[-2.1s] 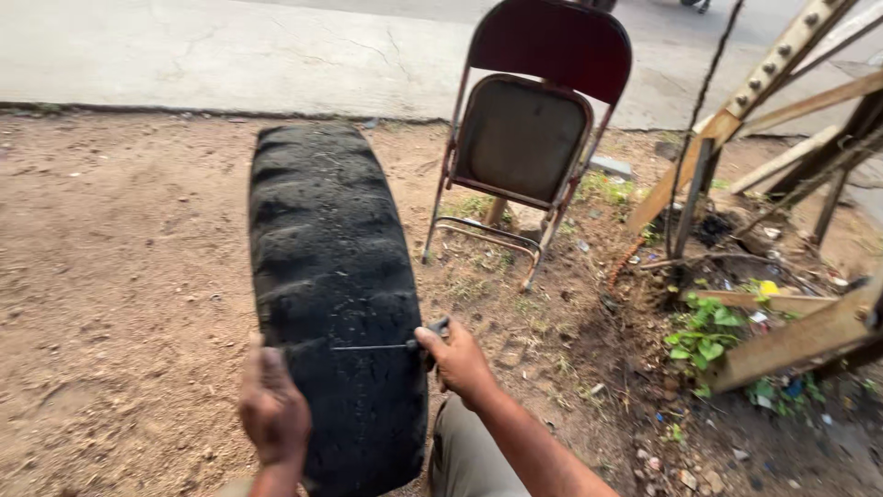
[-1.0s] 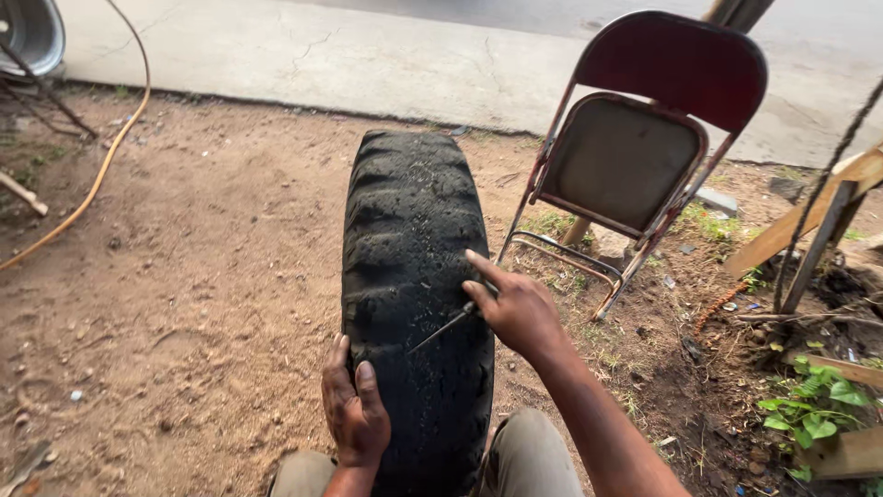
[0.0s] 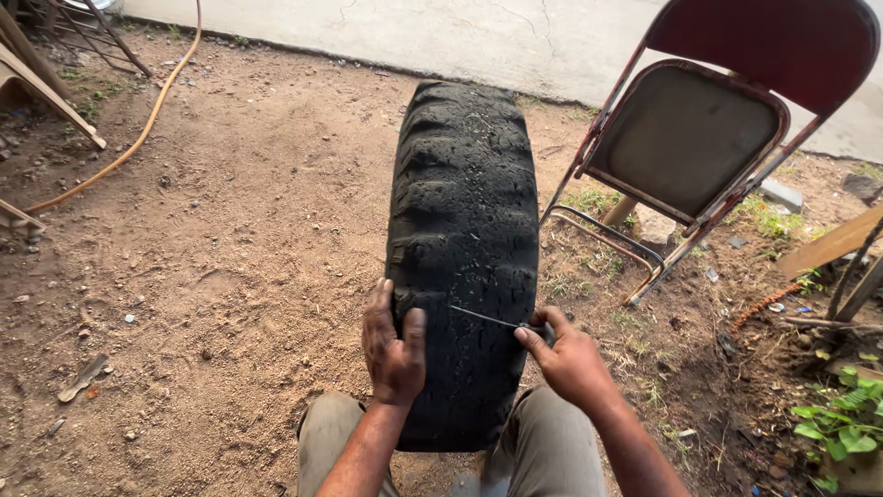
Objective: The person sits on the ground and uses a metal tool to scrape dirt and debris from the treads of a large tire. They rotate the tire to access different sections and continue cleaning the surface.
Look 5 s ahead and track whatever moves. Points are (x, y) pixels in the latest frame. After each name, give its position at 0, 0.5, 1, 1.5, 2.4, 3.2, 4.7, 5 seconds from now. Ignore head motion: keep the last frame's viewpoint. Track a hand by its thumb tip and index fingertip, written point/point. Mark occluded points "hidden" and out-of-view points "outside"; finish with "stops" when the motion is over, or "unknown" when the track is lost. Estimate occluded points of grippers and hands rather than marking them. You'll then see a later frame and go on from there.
metal pick with black T-handle: (508, 324) (510, 322) (516, 307) (509, 328) (513, 320) (522, 302) (416, 326) (416, 323)
left hand: (419, 312)/(386, 283) (436, 311)/(386, 278) (429, 324)/(380, 291) (431, 326)/(384, 291) (435, 323)/(388, 289) (442, 331)/(394, 295) (409, 330)/(404, 327) (414, 325)/(408, 328)
right hand: (519, 332)/(533, 324) (520, 331)/(533, 322) (521, 317)/(553, 277) (522, 336)/(529, 338) (528, 330)/(532, 331) (563, 296)/(555, 279) (525, 290)/(542, 271) (525, 288)/(541, 269)

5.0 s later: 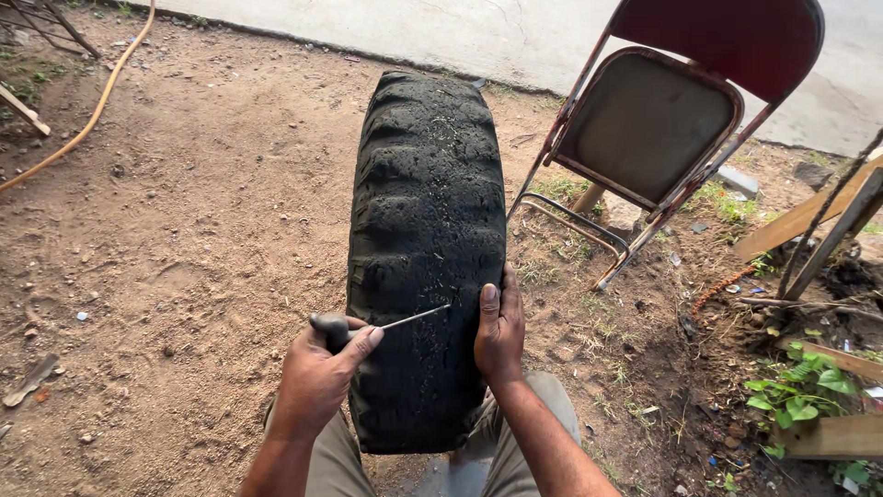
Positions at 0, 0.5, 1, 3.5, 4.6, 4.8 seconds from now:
metal pick with black T-handle: (377, 329) (379, 317) (385, 296) (396, 285) (388, 283) (388, 281)
left hand: (374, 332)/(368, 334) (378, 318)/(369, 325) (380, 289)/(340, 277) (395, 275)/(339, 246) (384, 271)/(345, 257) (386, 266)/(350, 246)
right hand: (492, 288)/(509, 266) (490, 287)/(507, 264) (487, 285)/(506, 263) outside (505, 260)/(503, 243) (504, 260)/(504, 242)

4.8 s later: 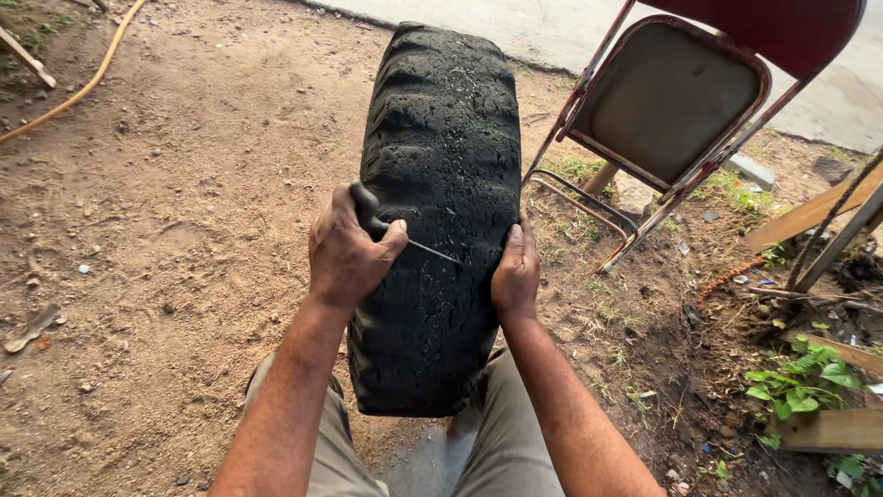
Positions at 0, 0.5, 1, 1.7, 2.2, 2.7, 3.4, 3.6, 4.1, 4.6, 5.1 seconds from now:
metal pick with black T-handle: (403, 240) (456, 207) (459, 211) (399, 247) (393, 256) (445, 214) (402, 241) (436, 216) (403, 231) (414, 223) (414, 223)
left hand: (401, 224)/(366, 202) (464, 190)/(452, 162) (505, 159)/(463, 150) (381, 207)/(353, 210) (382, 223)/(354, 223) (468, 155)/(422, 159) (400, 198)/(361, 216) (457, 161)/(413, 169) (400, 179)/(362, 190) (416, 179)/(381, 174) (413, 167)/(380, 175)

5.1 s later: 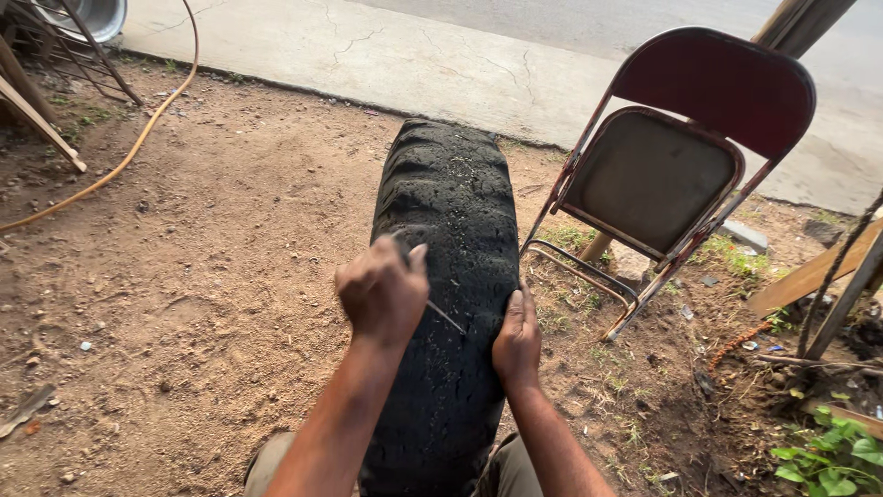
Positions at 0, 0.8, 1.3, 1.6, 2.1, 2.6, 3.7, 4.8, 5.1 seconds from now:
metal pick with black T-handle: (425, 300) (455, 280) (404, 323) (427, 296) (435, 280) (411, 308) (417, 299) (408, 337) (413, 361)
left hand: (423, 249)/(394, 257) (465, 233)/(446, 226) (382, 285)/(357, 296) (420, 251)/(396, 254) (432, 229)/(410, 232) (393, 269)/(366, 272) (404, 253)/(375, 256) (396, 317)/(371, 333) (402, 354)/(389, 371)
right hand: (519, 293)/(521, 279) (506, 290)/(519, 281) (507, 282)/(521, 277) (508, 282)/(522, 277) (507, 278)/(519, 272) (507, 278)/(515, 268) (504, 276)/(518, 248) stops

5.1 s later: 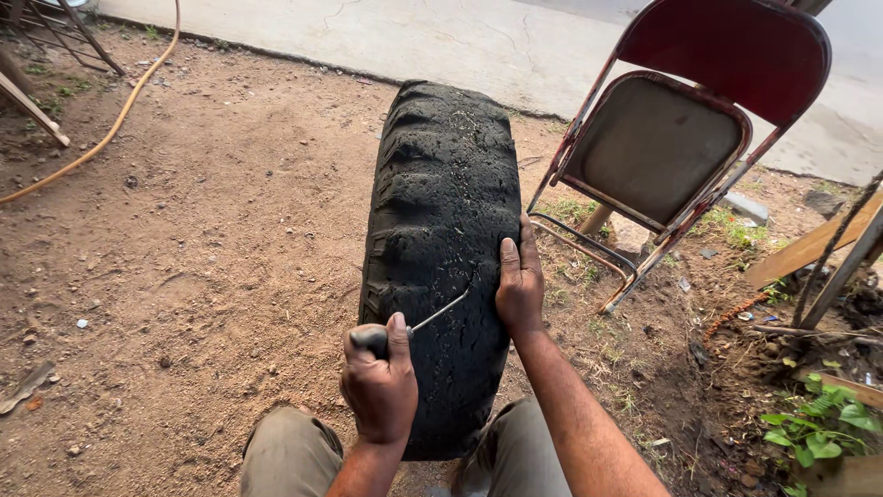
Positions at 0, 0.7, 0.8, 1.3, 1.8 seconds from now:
metal pick with black T-handle: (411, 329) (402, 318) (398, 301) (443, 245) (463, 231)
left hand: (399, 321)/(387, 339) (390, 310)/(382, 327) (388, 286)/(371, 301) (466, 205)/(427, 199) (491, 189)/(455, 185)

